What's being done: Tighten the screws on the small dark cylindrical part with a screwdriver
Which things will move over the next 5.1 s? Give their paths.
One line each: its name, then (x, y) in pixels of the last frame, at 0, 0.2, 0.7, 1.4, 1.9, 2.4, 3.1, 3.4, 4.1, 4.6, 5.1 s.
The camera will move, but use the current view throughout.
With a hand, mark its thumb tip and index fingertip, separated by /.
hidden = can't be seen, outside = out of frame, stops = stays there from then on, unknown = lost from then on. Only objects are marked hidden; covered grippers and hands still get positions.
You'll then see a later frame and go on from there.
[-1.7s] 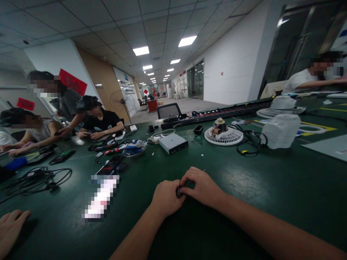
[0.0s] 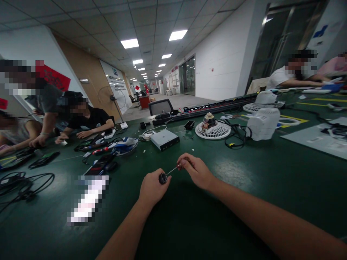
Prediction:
small red-handled screwdriver: (177, 168) (176, 169) (176, 172) (195, 167) (207, 164) (203, 163) (198, 161) (193, 161) (180, 163) stops
small round metal end cap: (164, 178) (164, 178) (165, 180) (193, 180) (183, 179) (173, 177) (174, 177) (169, 173) stops
left hand: (169, 177)/(165, 181) (169, 177)/(165, 181) (169, 178)/(166, 182) (163, 181)/(164, 174) (166, 180)/(166, 175) (173, 182)/(173, 176) (173, 182)/(175, 175) (168, 178)/(168, 171) stops
right hand: (180, 160)/(178, 165) (180, 161)/(177, 165) (177, 166)/(176, 170) (184, 161)/(183, 163) (184, 173)/(180, 171) (177, 177)/(173, 176) (177, 176)/(176, 172) (185, 155)/(181, 157) (182, 155)/(180, 161) stops

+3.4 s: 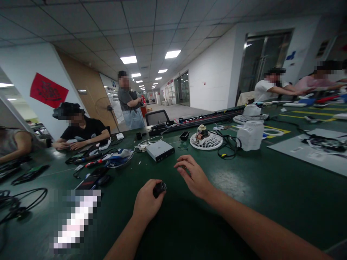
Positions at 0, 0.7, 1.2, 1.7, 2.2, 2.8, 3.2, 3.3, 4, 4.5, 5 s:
small red-handled screwdriver: (187, 173) (175, 175) (174, 176) (175, 174) (175, 175) (174, 176) (175, 175) (174, 175) stops
right hand: (179, 167)/(175, 169) (177, 168)/(175, 173) (177, 167)/(175, 173) (176, 167)/(175, 173) (177, 167)/(176, 173) (176, 168)/(175, 174) (176, 167)/(176, 173) (176, 168)/(175, 173) (175, 171)/(174, 175) stops

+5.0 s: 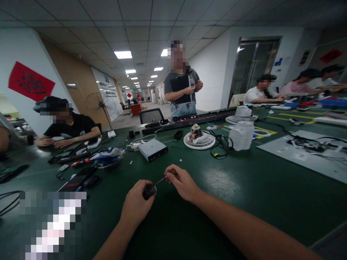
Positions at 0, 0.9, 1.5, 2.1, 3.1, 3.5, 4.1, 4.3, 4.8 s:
small dark cylindrical part: (149, 191) (148, 191) (149, 190) (149, 191) (150, 193) (155, 196) (154, 199) (155, 200) (155, 202)
small red-handled screwdriver: (165, 178) (165, 176) (165, 178) (170, 177) (186, 179) hidden hidden hidden hidden
small round metal end cap: (153, 189) (153, 188) (155, 188) (171, 200) (166, 200) (162, 192) (162, 196) (162, 197) (158, 191)
left hand: (152, 192)/(152, 186) (152, 192)/(152, 186) (153, 193)/(153, 186) (152, 192)/(153, 186) (152, 194)/(154, 188) (159, 198)/(162, 190) (159, 200)/(165, 192) (157, 198)/(164, 194) (157, 200)/(161, 198)
right hand: (165, 173)/(165, 176) (167, 170)/(166, 174) (166, 172)/(166, 176) (171, 168)/(171, 173) (167, 206)/(168, 201) (164, 191)/(163, 190) (163, 197)/(166, 191) (164, 197)/(165, 192) (163, 195)/(162, 194)

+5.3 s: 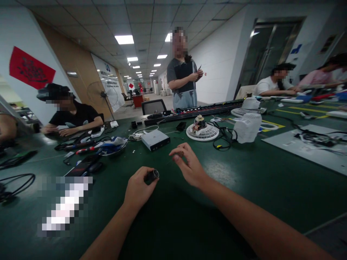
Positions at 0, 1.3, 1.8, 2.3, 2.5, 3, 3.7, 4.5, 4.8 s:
small dark cylindrical part: (151, 177) (153, 179) (154, 178) (153, 177) (153, 178) (155, 179) (153, 178) (157, 181) (158, 183)
small red-handled screwdriver: hidden (170, 165) (170, 165) (169, 164) (169, 164) (169, 166) (190, 164) hidden hidden
small round metal end cap: (156, 174) (159, 176) (159, 176) (158, 174) (159, 175) (169, 185) (166, 181) (163, 177) (164, 180)
left hand: (156, 178)/(155, 172) (158, 180)/(158, 172) (158, 181)/(159, 173) (158, 180)/(158, 172) (158, 180)/(158, 172) (159, 181)/(159, 173) (157, 180)/(157, 173) (162, 184)/(163, 175) (163, 188)/(165, 178)
right hand: (174, 156)/(169, 156) (171, 158)/(170, 163) (171, 157)/(170, 162) (171, 157)/(170, 162) (171, 158)/(170, 162) (170, 160)/(169, 164) (171, 185)/(171, 183) (166, 178)/(163, 176) (166, 180)/(165, 176)

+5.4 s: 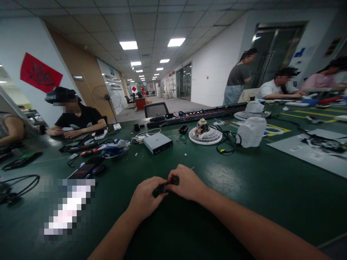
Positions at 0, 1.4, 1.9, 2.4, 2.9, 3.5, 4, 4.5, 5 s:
small dark cylindrical part: (159, 190) (158, 183) stops
small red-handled screwdriver: (192, 169) (173, 169) (172, 170) (172, 167) (175, 166) (173, 169) stops
small round metal end cap: (166, 187) (163, 179) stops
left hand: (164, 192)/(168, 183) (162, 185)/(162, 175) stops
right hand: (167, 187)/(169, 184) (175, 161)/(174, 165) (173, 163)/(172, 166) (174, 162)/(173, 165) (177, 160)/(175, 164) (175, 162)/(174, 165) stops

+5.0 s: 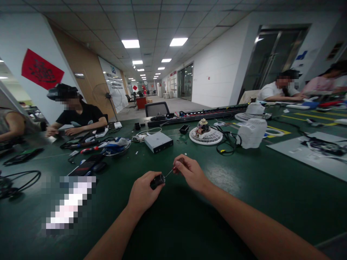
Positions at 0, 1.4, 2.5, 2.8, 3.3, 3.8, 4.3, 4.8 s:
small red-handled screwdriver: (173, 168) (174, 168) (174, 166) (175, 165) (174, 166) (187, 157) (200, 165) hidden
small round metal end cap: (163, 178) (162, 178) (162, 178) (163, 178) (163, 178) (181, 183) (174, 183) (168, 184)
left hand: (162, 184)/(162, 174) (161, 183)/(162, 173) (161, 183)/(163, 174) (162, 184)/(163, 174) (162, 184)/(163, 175) (160, 183)/(161, 174) (160, 183)/(161, 175) (166, 190)/(169, 180)
right hand: (175, 161)/(174, 165) (175, 161)/(174, 165) (176, 159)/(175, 164) (176, 158)/(176, 163) (175, 160)/(175, 164) (182, 159)/(178, 160) (177, 180)/(177, 180) (170, 183)/(168, 183)

